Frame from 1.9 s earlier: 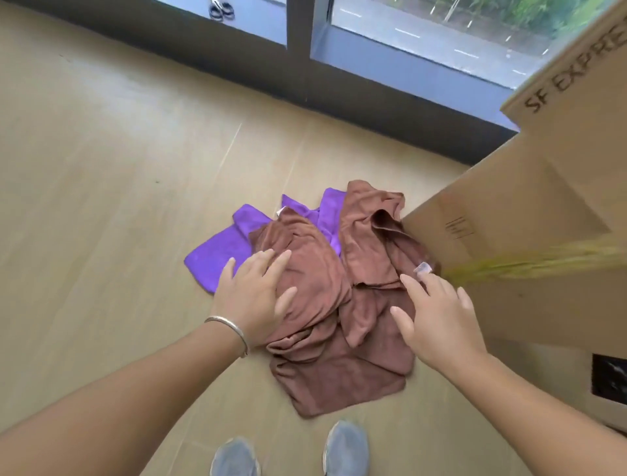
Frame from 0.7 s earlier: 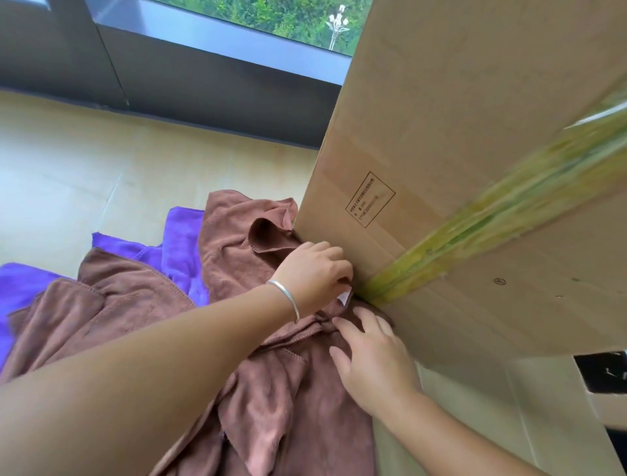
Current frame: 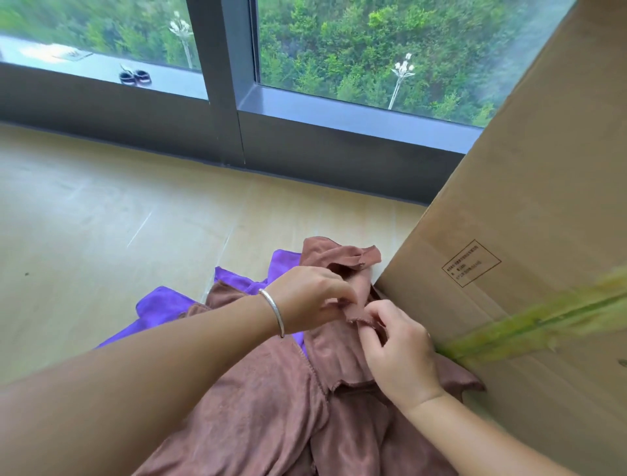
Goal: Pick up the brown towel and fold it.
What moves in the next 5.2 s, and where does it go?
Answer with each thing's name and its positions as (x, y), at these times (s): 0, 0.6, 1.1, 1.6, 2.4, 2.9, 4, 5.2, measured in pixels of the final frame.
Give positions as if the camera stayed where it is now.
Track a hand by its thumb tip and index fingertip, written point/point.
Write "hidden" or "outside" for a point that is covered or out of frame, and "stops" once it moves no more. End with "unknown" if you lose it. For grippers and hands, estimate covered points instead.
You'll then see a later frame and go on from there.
brown towel: (338, 329) (359, 340) (369, 321) (285, 212) hidden hidden hidden outside
left hand: (346, 311)/(349, 306) (339, 287)/(352, 283) (313, 248)/(314, 254) (16, 186)/(22, 202) unknown
right hand: (364, 325)/(363, 322) (432, 375)/(442, 371) (461, 366)/(472, 365) (437, 305)/(426, 289) unknown

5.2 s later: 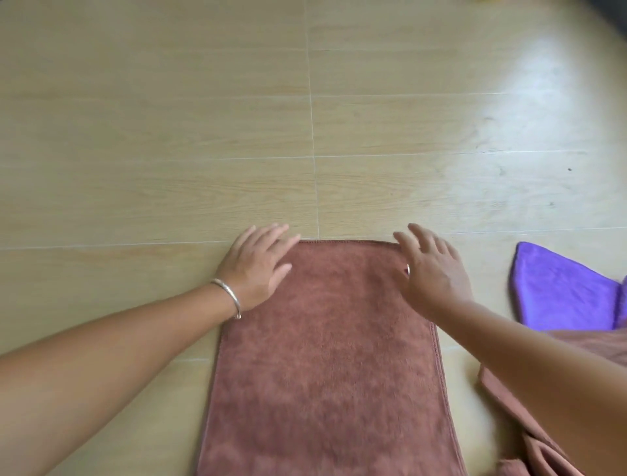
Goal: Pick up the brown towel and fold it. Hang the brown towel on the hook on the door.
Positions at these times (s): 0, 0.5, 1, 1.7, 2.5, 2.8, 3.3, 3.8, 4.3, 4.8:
brown towel: (331, 358) (333, 327) (330, 316) (333, 293) hidden hidden hidden hidden hidden hidden
left hand: (290, 267)/(296, 234) (290, 280)/(275, 237) (272, 423)/(286, 362) (237, 352)/(255, 348) unknown
right hand: (390, 264)/(397, 232) (367, 292)/(378, 251) (402, 431)/(390, 371) (426, 375)/(415, 351) unknown

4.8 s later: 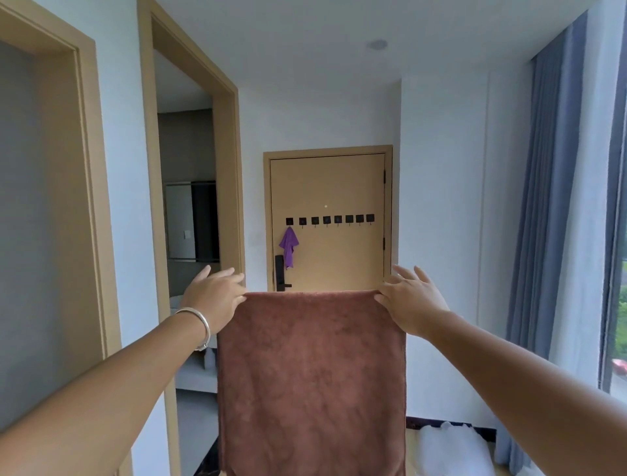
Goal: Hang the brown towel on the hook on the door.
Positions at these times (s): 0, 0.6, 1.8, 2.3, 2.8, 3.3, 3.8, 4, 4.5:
brown towel: (312, 385) (335, 308) (308, 267) (306, 257) (302, 251) (295, 242) stops
left hand: (241, 290)/(250, 289) (284, 259)/(285, 263) (279, 242)/(280, 246) (283, 235)/(283, 236) (283, 231)/(282, 234) (281, 226)/(279, 230) (284, 230)/(291, 226) (291, 232)/(295, 229) (289, 226)/(297, 223)
right hand: (377, 291)/(375, 294) (377, 262)/(372, 264) (332, 241)/(331, 242) (326, 235)/(325, 236) (320, 231)/(320, 233) (313, 227)/(314, 228) (316, 226)/(313, 225) stops

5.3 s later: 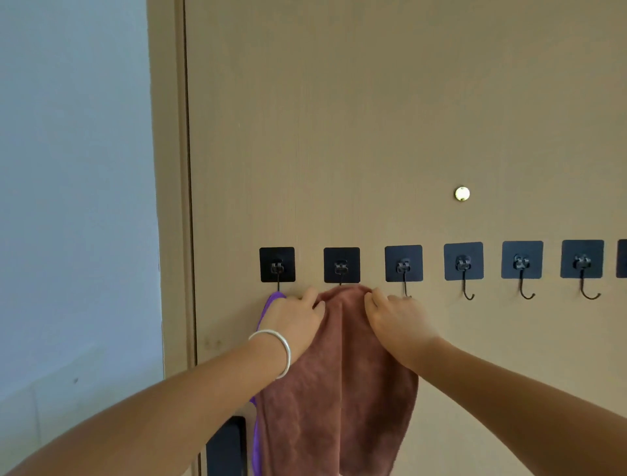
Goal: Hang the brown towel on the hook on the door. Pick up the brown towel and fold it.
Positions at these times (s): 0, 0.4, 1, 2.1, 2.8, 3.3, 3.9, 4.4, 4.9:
brown towel: (336, 388) (342, 405) (343, 398) (343, 398) hidden hidden hidden hidden hidden
left hand: (302, 319)/(315, 302) (315, 352)/(329, 326) (309, 330)/(318, 309) outside unknown
right hand: (374, 310)/(367, 292) (366, 387)/(360, 350) (380, 319)/(364, 300) outside unknown

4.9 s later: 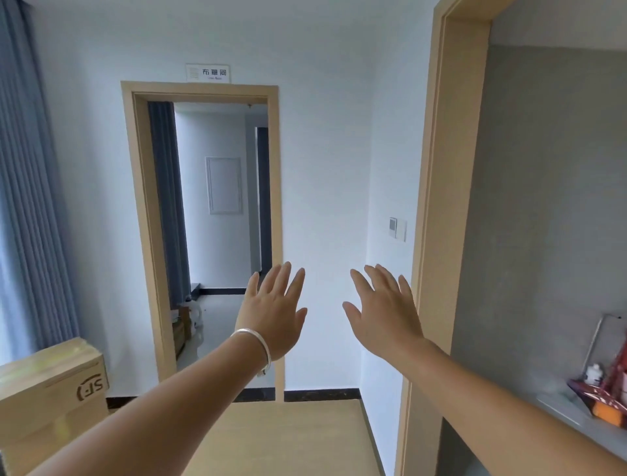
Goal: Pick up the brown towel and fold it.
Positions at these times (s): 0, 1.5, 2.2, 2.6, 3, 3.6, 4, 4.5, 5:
left hand: (309, 305)/(302, 266) (247, 238)/(243, 226) (130, 256)/(115, 246) (68, 284)/(44, 276) (5, 333)/outside (23, 451)/outside outside outside outside
right hand: (346, 298)/(354, 266) (262, 239)/(264, 229) (150, 252)/(144, 242) (89, 279)/(78, 270) (33, 319)/(15, 312) (51, 407)/(35, 407) (86, 467)/(73, 468) outside outside

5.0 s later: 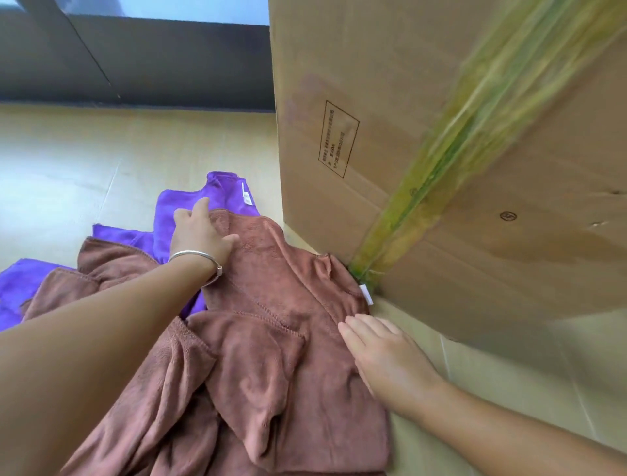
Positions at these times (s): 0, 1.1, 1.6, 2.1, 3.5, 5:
brown towel: (304, 314) (279, 330) (224, 329) hidden hidden hidden
left hand: (237, 238)/(205, 203) (172, 273)/(173, 278) (62, 220)/(73, 214) unknown
right hand: (366, 371)/(348, 336) (243, 283)/(227, 248) (276, 283)/(264, 277) unknown

